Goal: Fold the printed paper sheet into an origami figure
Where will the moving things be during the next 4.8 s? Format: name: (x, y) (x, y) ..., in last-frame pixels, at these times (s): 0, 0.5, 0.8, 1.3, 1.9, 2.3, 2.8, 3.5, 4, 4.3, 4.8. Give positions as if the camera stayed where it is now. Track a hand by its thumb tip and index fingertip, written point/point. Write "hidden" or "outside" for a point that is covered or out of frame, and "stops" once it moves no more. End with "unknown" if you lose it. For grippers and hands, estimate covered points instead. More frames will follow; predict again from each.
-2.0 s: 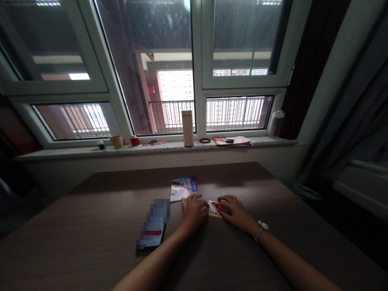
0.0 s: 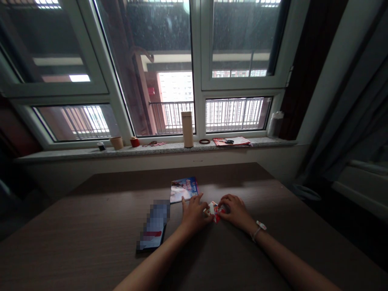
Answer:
red and white printed folded paper: (214, 211) (214, 211) (215, 212) (214, 211) (215, 210) (216, 211) (218, 209) (227, 196) (220, 206) (217, 207) (216, 212)
left hand: (212, 217)/(209, 210) (214, 224)/(209, 210) (210, 218)/(208, 210) (208, 212)/(208, 203) (209, 213)/(209, 205) (209, 213)/(209, 205) (210, 211)/(210, 202) (207, 209)/(208, 200) (208, 210)/(210, 203) stops
right hand: (219, 213)/(219, 208) (217, 218)/(219, 207) (217, 222)/(219, 208) (218, 214)/(218, 204) (219, 212)/(217, 204) (219, 206)/(219, 205) (222, 203)/(222, 205) (229, 196)/(229, 196) (218, 211)/(219, 211) (222, 208)/(217, 208) (222, 208)/(216, 206)

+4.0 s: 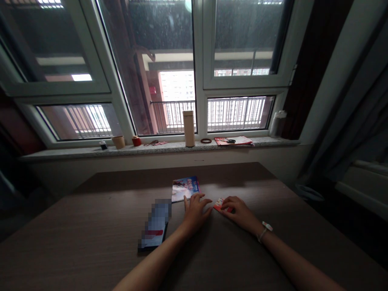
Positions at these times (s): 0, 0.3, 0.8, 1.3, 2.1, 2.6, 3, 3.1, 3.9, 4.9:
red and white printed folded paper: (222, 206) (219, 207) (218, 212) stops
left hand: (210, 209)/(212, 203) (211, 211)/(214, 206) (211, 212)/(213, 204) (212, 213)/(213, 208) (213, 215)/(215, 206) (216, 217)/(216, 206) (217, 222)/(216, 206) stops
right hand: (220, 210)/(220, 211) (224, 208)/(219, 207) (224, 208)/(218, 206) (220, 213)/(215, 210) (231, 213)/(218, 207) (226, 209)/(220, 207) (223, 207)/(220, 206) (222, 206)/(220, 206) (220, 204)/(221, 205) (219, 205)/(221, 205)

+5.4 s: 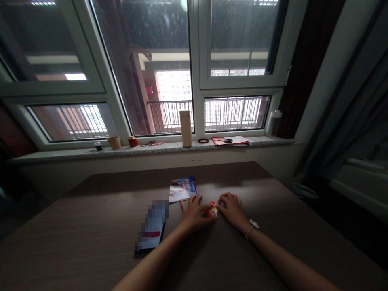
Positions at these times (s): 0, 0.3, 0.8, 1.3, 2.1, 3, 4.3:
right hand: (217, 205)/(219, 205) (217, 205)/(219, 205) (217, 205)/(219, 205) (223, 202)/(220, 202) (225, 209)/(220, 207) (220, 206)/(221, 208) (217, 207)/(221, 208)

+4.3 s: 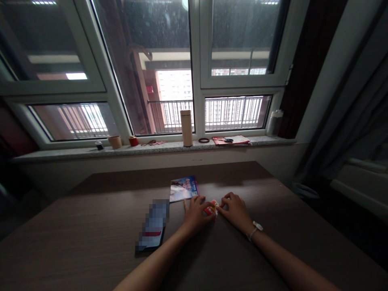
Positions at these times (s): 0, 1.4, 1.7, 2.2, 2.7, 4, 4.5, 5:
right hand: (218, 207)/(221, 208) (220, 209)/(222, 208) (219, 210)/(221, 208) (219, 214)/(221, 208) (217, 217)/(222, 208) (216, 219)/(221, 208) (219, 212)/(221, 206) (220, 209)/(221, 206)

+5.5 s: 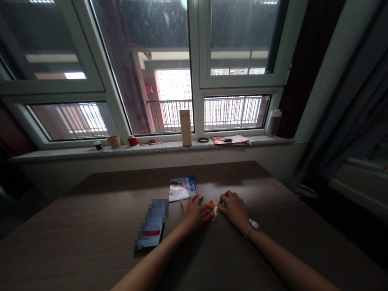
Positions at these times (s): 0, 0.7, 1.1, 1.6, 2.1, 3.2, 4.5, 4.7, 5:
right hand: (220, 204)/(221, 204) (220, 205)/(218, 205) (220, 209)/(216, 207) (219, 207)/(217, 206) (219, 204)/(220, 207) (218, 204)/(219, 201) (216, 220)/(218, 205) stops

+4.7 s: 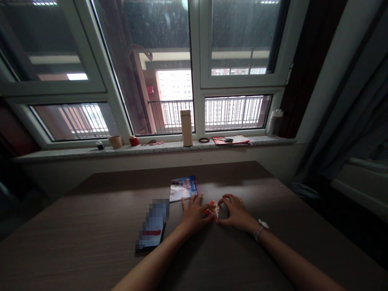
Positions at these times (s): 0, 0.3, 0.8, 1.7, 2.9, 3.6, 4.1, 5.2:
right hand: (217, 222)/(218, 205) (217, 221)/(218, 205) (218, 211)/(219, 206) (221, 208)/(217, 210) (226, 201)/(225, 205) (224, 203)/(221, 201) (222, 205)/(220, 206) (221, 210)/(218, 212)

